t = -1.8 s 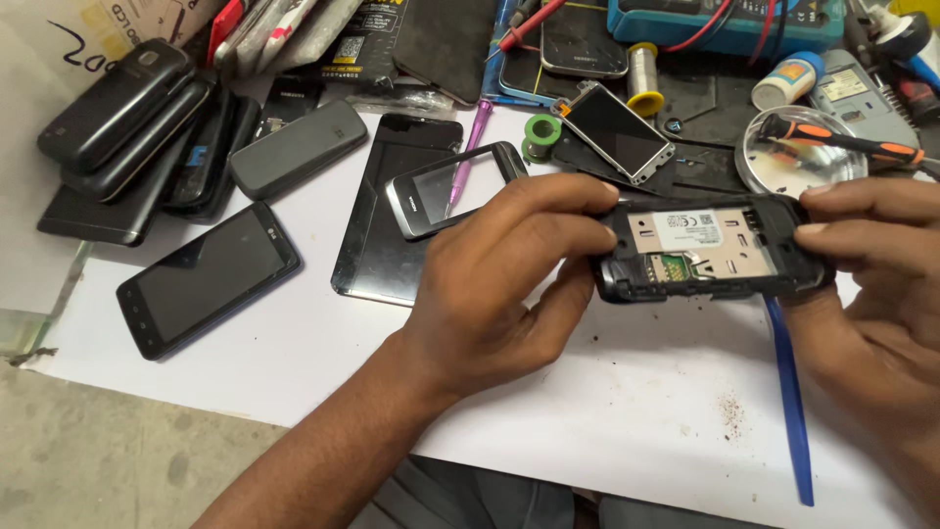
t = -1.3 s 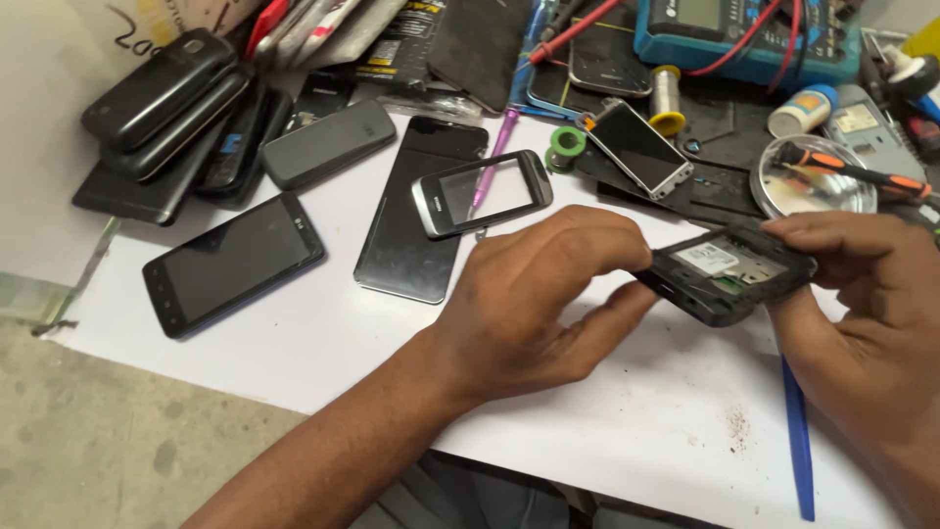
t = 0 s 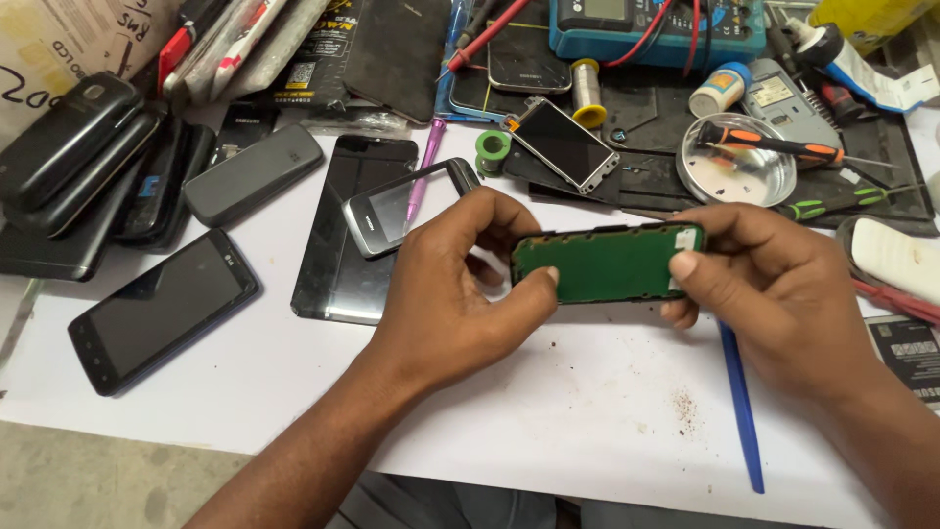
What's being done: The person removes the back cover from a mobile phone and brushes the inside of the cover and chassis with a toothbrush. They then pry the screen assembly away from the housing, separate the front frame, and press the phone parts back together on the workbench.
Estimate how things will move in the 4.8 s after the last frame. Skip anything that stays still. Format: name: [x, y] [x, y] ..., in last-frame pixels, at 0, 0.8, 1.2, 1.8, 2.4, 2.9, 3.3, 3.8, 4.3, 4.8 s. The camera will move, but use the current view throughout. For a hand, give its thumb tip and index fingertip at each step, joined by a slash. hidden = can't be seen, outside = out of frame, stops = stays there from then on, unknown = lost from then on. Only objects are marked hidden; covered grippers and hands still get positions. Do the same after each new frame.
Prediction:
black phone chassis with green circuit board: [608, 264] [584, 299] [599, 320] [598, 350] [601, 305] [611, 292] [604, 258] [611, 242] [611, 241] [615, 234]
left hand: [544, 278]/[530, 243] [582, 272]/[585, 269] [585, 284]/[584, 279] [588, 301]/[581, 308] [567, 245]/[572, 254] [582, 318]/[591, 292] [581, 283]/[586, 256] [592, 314]/[590, 301] [590, 312]/[591, 298] [595, 308]/[603, 267]
right hand: [686, 263]/[671, 233] [638, 313]/[624, 278] [658, 302]/[642, 276] [645, 321]/[631, 299] [642, 313]/[622, 296] [638, 301]/[631, 291] [644, 311]/[627, 296] [634, 319]/[623, 285] [632, 318]/[624, 284] [645, 304]/[624, 285]

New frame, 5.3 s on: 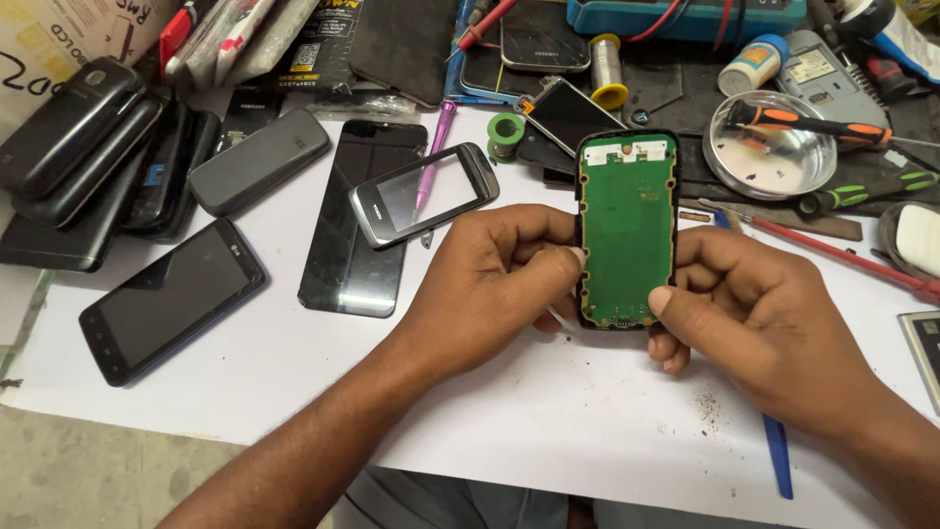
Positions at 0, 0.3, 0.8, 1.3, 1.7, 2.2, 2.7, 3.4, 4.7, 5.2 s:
black phone chassis with green circuit board: [627, 229] [620, 235] [618, 254] [603, 300] [557, 235] [531, 207] [544, 227] [547, 240] [536, 235] [527, 225]
blue toothbrush: [773, 426] [773, 426] [773, 426] [773, 426] [773, 426] [759, 327] [747, 198] [679, 219] [694, 212] [636, 276]
left hand: [575, 254]/[596, 247] [579, 250]/[585, 271] [571, 219]/[593, 202] [573, 290]/[604, 177] [524, 206]/[559, 143] [493, 153]/[566, 129] [506, 146]/[592, 137] [509, 157]/[589, 134] [497, 142]/[583, 131] [484, 140]/[563, 118]
right hand: [663, 301]/[650, 275] [660, 309]/[646, 286] [678, 305]/[625, 298] [662, 335]/[615, 340] [743, 208]/[733, 188] [739, 322]/[765, 322] [737, 185]/[743, 179] [668, 211]/[678, 212] [686, 200]/[702, 206] [634, 283]/[645, 280]

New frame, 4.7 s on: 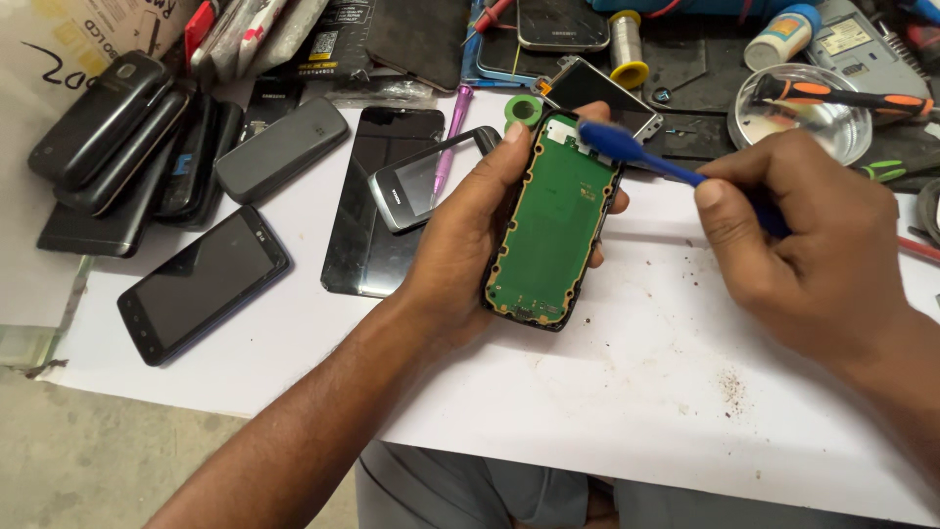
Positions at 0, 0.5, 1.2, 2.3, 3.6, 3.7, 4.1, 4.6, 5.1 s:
black phone chassis with green circuit board: [554, 219] [545, 210] [558, 218] [538, 195] [538, 200] [542, 201] [562, 225] [564, 237] [570, 244]
blue toothbrush: [717, 191] [656, 259] [706, 208] [648, 283] [750, 245] [761, 232] [772, 211] [730, 208] [696, 210]
left hand: [514, 125]/[602, 112] [501, 124]/[581, 100] [516, 131]/[597, 115] [484, 107]/[571, 83] [475, 99]/[572, 81] [478, 99]/[576, 84] [510, 126]/[612, 110] [527, 140]/[611, 123] [543, 151]/[614, 128]
right hand: [709, 181]/[726, 188] [655, 268]/[666, 265] [706, 205]/[719, 203] [649, 291]/[659, 281] [754, 246]/[747, 230] [761, 232]/[760, 216] [782, 199]/[775, 195] [734, 215]/[743, 207] [695, 205]/[709, 208]

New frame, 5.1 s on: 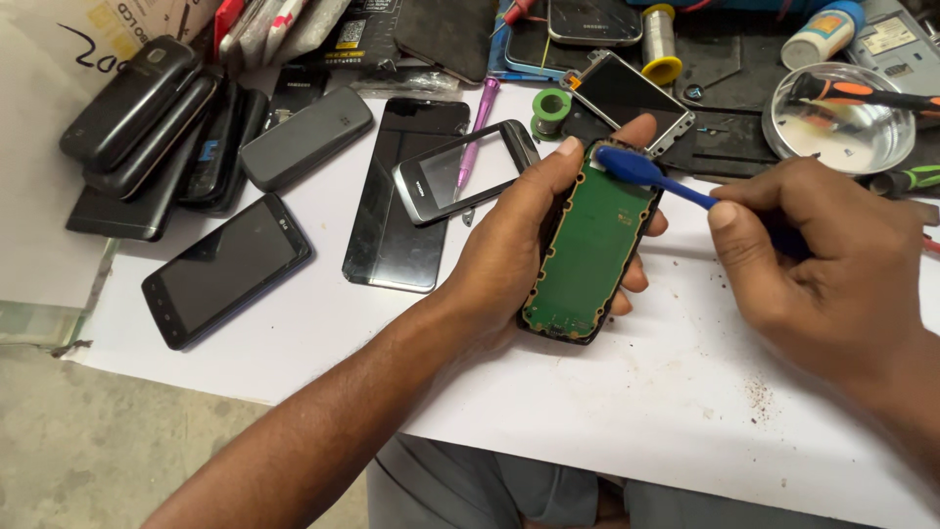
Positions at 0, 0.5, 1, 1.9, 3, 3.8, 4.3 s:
black phone chassis with green circuit board: [590, 242] [578, 235] [585, 232] [573, 223] [574, 228] [570, 214] [585, 234]
blue toothbrush: [727, 210] [665, 273] [721, 224] [689, 265] [734, 217] [716, 241] [713, 208]
left hand: [568, 147]/[639, 126] [557, 139]/[633, 123] [556, 132]/[639, 112] [533, 127]/[614, 103] [542, 126]/[630, 109] [526, 115]/[606, 92] [559, 143]/[634, 119]
right hand: [721, 206]/[735, 210] [657, 278]/[667, 279] [730, 224]/[733, 226] [694, 271]/[699, 267] [733, 214]/[746, 215] [718, 247]/[723, 240] [711, 206]/[730, 212]

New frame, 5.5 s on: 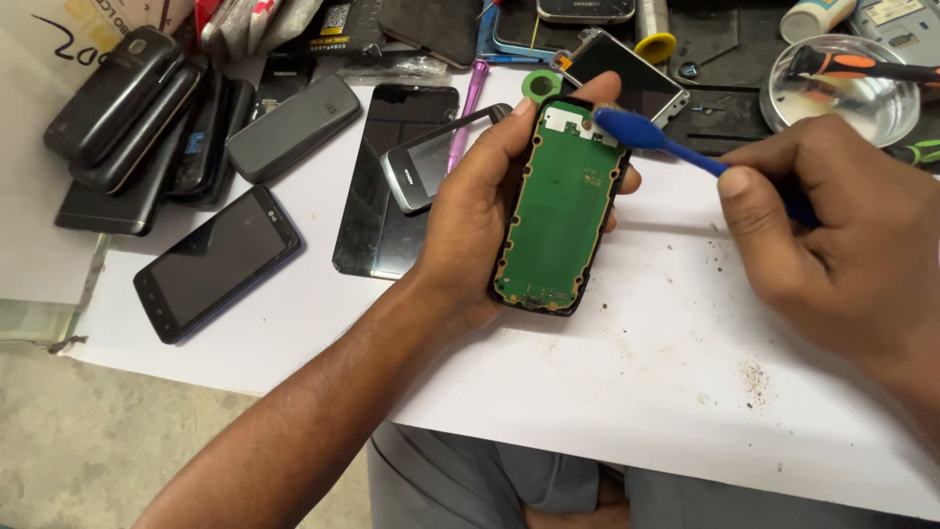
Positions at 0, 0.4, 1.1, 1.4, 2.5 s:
black phone chassis with green circuit board: [561, 206] [541, 190] [544, 186] [531, 175] [605, 236]
blue toothbrush: [731, 173] [648, 278] [632, 278] [671, 271] [721, 256]
left hand: [516, 110]/[603, 88] [492, 97]/[574, 68] [491, 94]/[578, 71] [468, 84]/[567, 108] [597, 128]/[651, 130]
right hand: [733, 170]/[746, 173] [653, 293]/[662, 283] [641, 289]/[652, 282] [683, 285]/[690, 274] [682, 276]/[684, 131]

